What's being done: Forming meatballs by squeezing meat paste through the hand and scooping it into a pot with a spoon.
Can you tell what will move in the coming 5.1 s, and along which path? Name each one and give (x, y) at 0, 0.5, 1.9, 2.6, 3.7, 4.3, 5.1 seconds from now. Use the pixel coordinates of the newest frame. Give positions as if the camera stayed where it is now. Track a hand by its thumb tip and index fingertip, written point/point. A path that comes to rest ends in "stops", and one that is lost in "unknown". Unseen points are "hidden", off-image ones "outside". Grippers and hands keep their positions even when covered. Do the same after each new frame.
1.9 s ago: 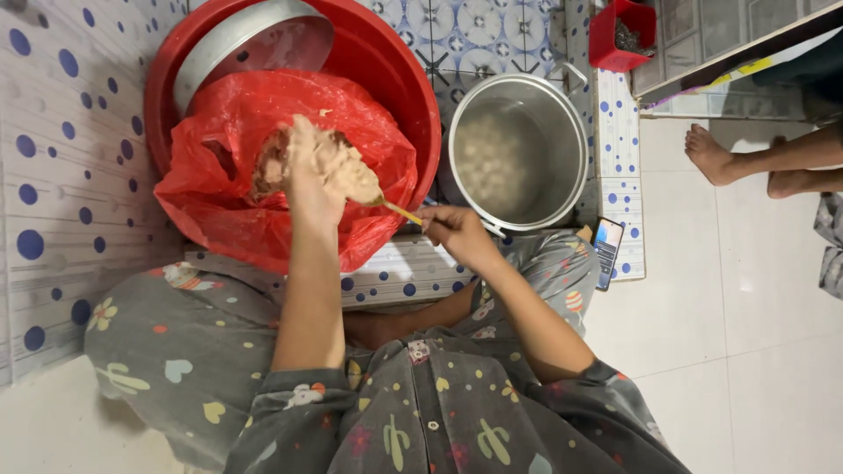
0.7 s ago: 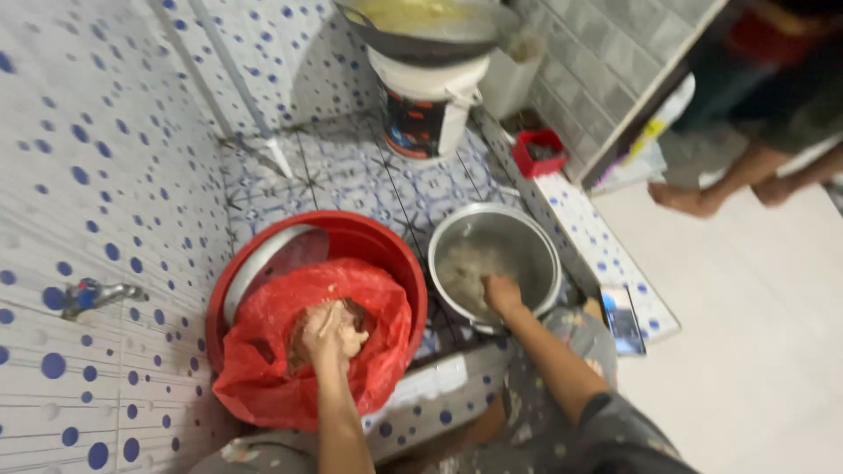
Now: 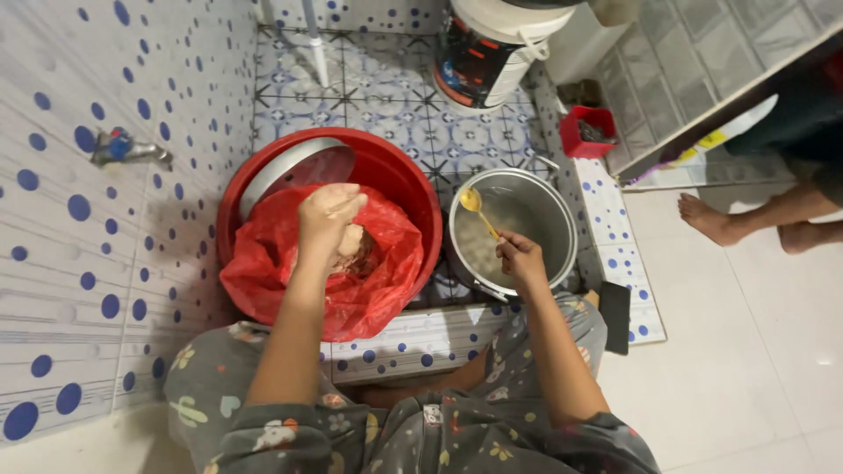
gold spoon: (483, 217) (423, 214) (491, 244) (399, 265) (435, 246) (433, 247) (424, 227)
handful of meat paste: (342, 219) (337, 228) (350, 228) (360, 226) stops
left hand: (368, 200)/(352, 187) (351, 201)/(350, 215) (362, 230)/(357, 231) (374, 206)/(368, 204) (393, 220)/(384, 219) (389, 214)/(380, 218) (400, 226)/(383, 210)
right hand: (499, 240)/(495, 232) (445, 248)/(440, 234) (506, 258)/(500, 252) (427, 280)/(420, 272) (461, 270)/(455, 262) (459, 271)/(453, 263) (452, 258)/(444, 243)

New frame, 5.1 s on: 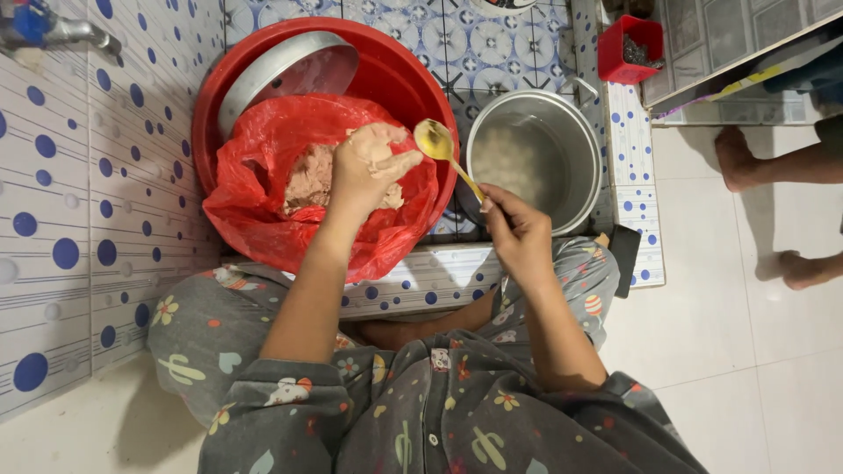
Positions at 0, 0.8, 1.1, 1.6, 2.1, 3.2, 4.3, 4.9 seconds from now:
gold spoon: (453, 162) (419, 187) (477, 171) (508, 162) (431, 196) (422, 220) (453, 173) (441, 138)
handful of meat paste: (377, 155) (378, 183) (377, 175) (376, 170) (390, 162) (369, 156) (374, 152) (377, 158)
raw meatball: hidden (394, 173) (460, 154) hidden hidden hidden hidden hidden
left hand: (424, 160)/(404, 137) (394, 184)/(394, 176) (397, 180)/(390, 177) (397, 170)/(389, 171) (429, 169)/(423, 160) (392, 148)/(379, 165) (416, 156)/(396, 136) (396, 148)/(394, 149)
right hand: (483, 202)/(475, 184) (455, 211)/(445, 201) (506, 202)/(500, 190) (519, 189)/(513, 182) (458, 213)/(447, 208) (450, 239)/(439, 235) (480, 205)/(470, 194) (476, 178)/(462, 163)

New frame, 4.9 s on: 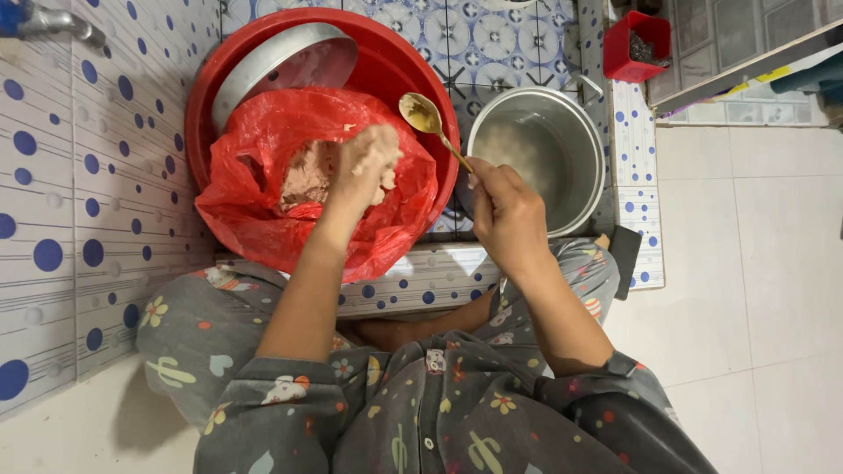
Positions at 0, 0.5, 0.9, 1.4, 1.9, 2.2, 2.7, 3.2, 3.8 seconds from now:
gold spoon: (443, 138) (421, 149) (415, 182) (506, 188) (421, 221) (435, 203) (428, 229) (430, 221) (431, 215)
handful of meat paste: (377, 157) (379, 170) (375, 177) (372, 165) (383, 164) (389, 168) (361, 157) (371, 167) (371, 162)
raw meatball: hidden (378, 152) (390, 167) (492, 176) hidden hidden hidden hidden hidden
left hand: (397, 146)/(394, 148) (410, 163)/(393, 167) (394, 179)/(393, 172) (390, 165)/(385, 170) (398, 132)/(391, 147) (429, 174)/(419, 173) (387, 150)/(364, 155) (409, 168)/(388, 176) (402, 164)/(391, 168)
right hand: (477, 180)/(464, 165) (464, 192)/(449, 173) (449, 208)/(438, 199) (517, 202)/(513, 196) (450, 237)/(441, 232) (459, 213)/(451, 208) (462, 249)/(453, 243) (461, 245)/(452, 237) (464, 243)/(455, 233)

